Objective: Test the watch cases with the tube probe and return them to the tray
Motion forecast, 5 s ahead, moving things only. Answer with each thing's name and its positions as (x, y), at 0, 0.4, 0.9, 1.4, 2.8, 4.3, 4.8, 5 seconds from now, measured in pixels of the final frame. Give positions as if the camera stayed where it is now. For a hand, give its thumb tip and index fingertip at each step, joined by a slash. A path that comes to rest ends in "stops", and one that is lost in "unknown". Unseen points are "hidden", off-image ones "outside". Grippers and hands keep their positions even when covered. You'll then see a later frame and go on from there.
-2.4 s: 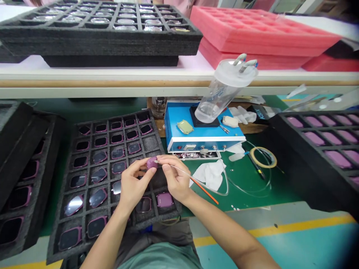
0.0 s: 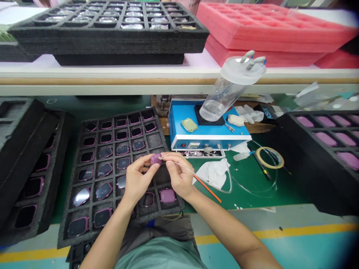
clear tube probe with metal tip: (182, 166) (188, 162) (189, 160) (184, 163) (183, 163) stops
purple watch case: (156, 159) (167, 176) (164, 177) stops
purple watch case: (150, 127) (150, 127) (151, 123) (160, 157) stops
left hand: (159, 162)/(156, 154) (162, 175)/(170, 171) (150, 126)/(151, 124) (159, 160)/(159, 154) stops
right hand: (171, 160)/(164, 160) (178, 159)/(172, 157) (178, 157)/(173, 156) (174, 160)/(167, 158) (173, 160)/(166, 158) stops

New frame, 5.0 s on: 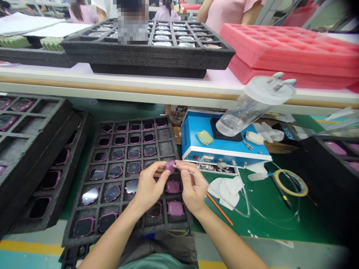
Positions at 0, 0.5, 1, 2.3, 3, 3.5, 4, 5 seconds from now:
clear tube probe with metal tip: (195, 176) (198, 175) (198, 175) (198, 174) (202, 177) (208, 173) (204, 174) (196, 176)
purple watch case: (162, 123) (162, 123) (162, 123) (162, 123) (162, 123) (162, 123) (164, 134) (172, 167)
left hand: (170, 170)/(172, 165) (171, 168)/(171, 164) (171, 168)/(171, 163) (172, 168)/(171, 164) (168, 165)/(170, 160) (167, 147)/(172, 143) (160, 133)/(163, 134) (175, 173)/(173, 165)
right hand: (184, 171)/(178, 169) (184, 168)/(178, 166) (185, 168)/(179, 166) (186, 167)/(178, 166) (191, 171)/(184, 168) (199, 168)/(191, 165) unknown

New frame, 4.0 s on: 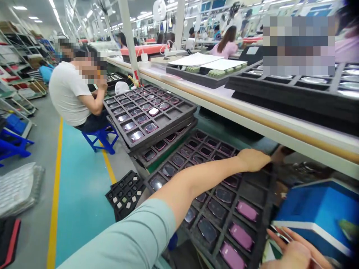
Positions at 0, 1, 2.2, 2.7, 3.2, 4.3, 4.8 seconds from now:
clear tube probe with metal tip: (338, 262) (316, 249) stops
purple watch case: (278, 168) (273, 207) (273, 205) stops
left hand: (263, 163)/(265, 167) (270, 215)/(270, 206) (269, 214)/(269, 206) (271, 213)/(269, 203) (270, 213)/(267, 202) stops

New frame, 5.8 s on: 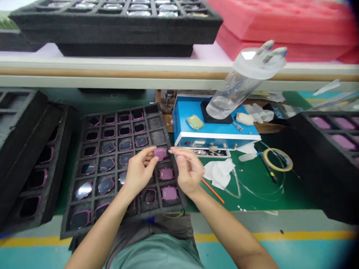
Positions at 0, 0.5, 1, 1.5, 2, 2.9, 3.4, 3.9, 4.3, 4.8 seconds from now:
clear tube probe with metal tip: (191, 161) (198, 159) (188, 168) (182, 165) stops
purple watch case: (161, 153) (161, 140) stops
purple watch case: (149, 197) (149, 197) (153, 198) (155, 165) (155, 165) (154, 165) stops
left hand: (158, 158)/(157, 150) (157, 138)/(164, 134) (147, 210)/(157, 203) (155, 166)/(154, 160) (156, 167)/(154, 161) (156, 168)/(155, 161) (154, 166)/(154, 160) stops
right hand: (180, 157)/(174, 155) (189, 155)/(183, 154) (175, 163)/(170, 160) (170, 164)/(165, 162) (168, 165)/(162, 163) (167, 165)/(161, 163) (166, 163)/(159, 162) stops

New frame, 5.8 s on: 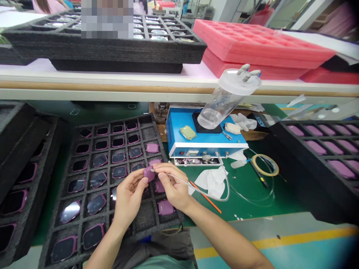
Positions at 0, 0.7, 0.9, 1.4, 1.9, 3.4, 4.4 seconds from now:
purple watch case: (149, 174) (147, 133) (151, 137) stops
purple watch case: hidden (138, 195) (138, 195) (139, 191) (147, 179) (149, 174) (150, 174)
left hand: (150, 177)/(147, 171) (143, 136)/(150, 135) (147, 134)/(151, 132) (144, 190)/(148, 185) (155, 180)/(152, 173) (153, 177)/(151, 171) (154, 177)/(150, 171)
right hand: (160, 173)/(154, 174) (167, 177)/(161, 176) (168, 177)/(162, 176) (170, 178)/(164, 175) (165, 177)/(159, 176) (162, 175)/(157, 175) (162, 175)/(156, 175)

